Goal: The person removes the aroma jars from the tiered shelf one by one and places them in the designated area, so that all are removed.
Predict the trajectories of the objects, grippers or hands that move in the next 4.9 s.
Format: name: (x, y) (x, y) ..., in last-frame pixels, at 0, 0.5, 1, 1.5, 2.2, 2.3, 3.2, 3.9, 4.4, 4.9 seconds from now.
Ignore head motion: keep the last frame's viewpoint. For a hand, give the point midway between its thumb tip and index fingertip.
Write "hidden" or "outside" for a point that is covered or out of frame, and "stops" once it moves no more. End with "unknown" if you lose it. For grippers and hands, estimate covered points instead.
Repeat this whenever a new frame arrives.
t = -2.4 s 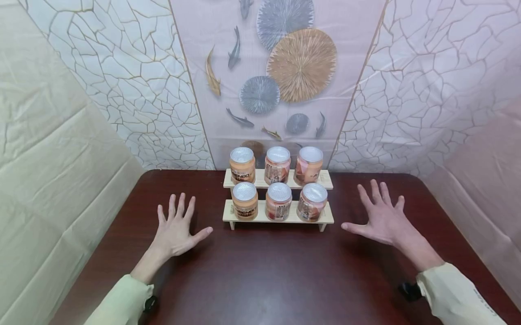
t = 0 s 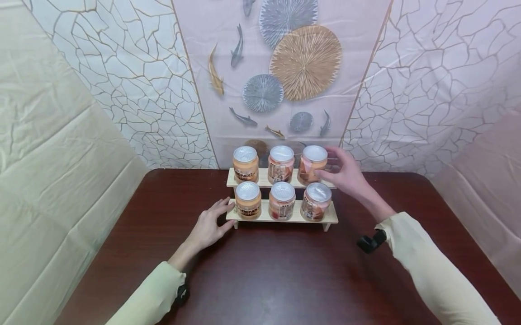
pink and orange aroma jar: (313, 164) (313, 164) (312, 164) (319, 162) (342, 162) (345, 162) (365, 174) (365, 190) (365, 199) (363, 201)
right hand: (322, 160) (319, 160) (318, 160) (325, 157) (349, 156) (351, 156) (372, 168) (374, 184) (374, 193) (372, 195)

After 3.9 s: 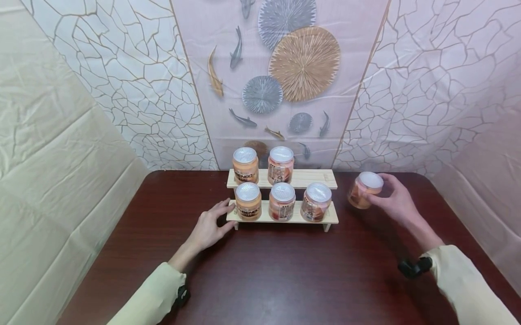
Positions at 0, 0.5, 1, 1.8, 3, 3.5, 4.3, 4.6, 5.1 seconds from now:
pink and orange aroma jar: (365, 190) (364, 199) (362, 201) stops
right hand: (374, 185) (374, 193) (371, 195) (371, 196) (315, 162) (300, 162) (289, 161) stops

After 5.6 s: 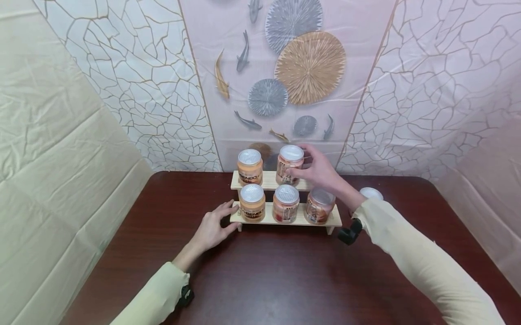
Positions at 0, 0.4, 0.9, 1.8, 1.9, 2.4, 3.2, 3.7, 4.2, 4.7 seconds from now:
pink patterned aroma jar: (290, 164) (301, 159) (322, 153) (357, 159) (359, 159) (373, 163) (395, 171) (402, 179) (403, 192) (398, 203)
right hand: (295, 160) (306, 154) (328, 148) (363, 152) (366, 153) (378, 157) (400, 165) (410, 173) (412, 185) (408, 196)

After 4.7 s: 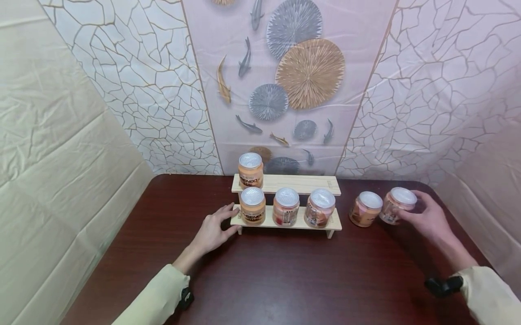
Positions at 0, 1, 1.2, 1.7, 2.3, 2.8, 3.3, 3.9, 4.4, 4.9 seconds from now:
right hand: (407, 200) (401, 208) (400, 209) (402, 190) (330, 164) (288, 166) (266, 164) (257, 165) stops

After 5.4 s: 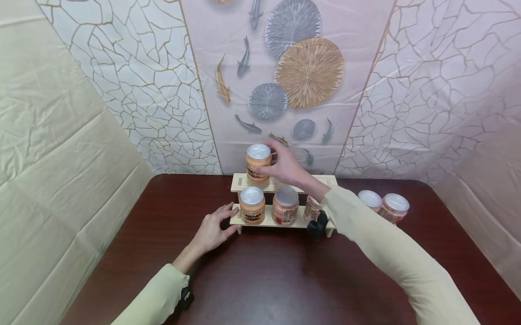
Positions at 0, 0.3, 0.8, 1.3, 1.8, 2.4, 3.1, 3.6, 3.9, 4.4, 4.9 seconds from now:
orange aroma jar with dark lettering: (259, 162) (268, 158) (286, 156) (309, 151) (339, 149) (370, 154) (398, 162) (412, 170) (416, 175) (424, 182) (427, 194)
right hand: (264, 157) (273, 153) (291, 149) (316, 143) (345, 142) (376, 147) (404, 154) (420, 163) (425, 168) (433, 176) (438, 186)

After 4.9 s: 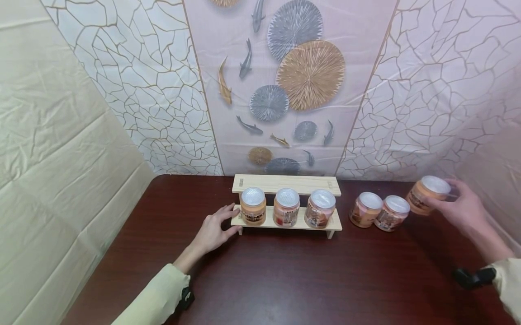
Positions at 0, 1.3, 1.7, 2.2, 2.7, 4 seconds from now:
orange aroma jar with dark lettering: (427, 196) (421, 217) stops
right hand: (439, 188) (432, 211) (429, 213) (429, 212) (425, 196) (334, 208)

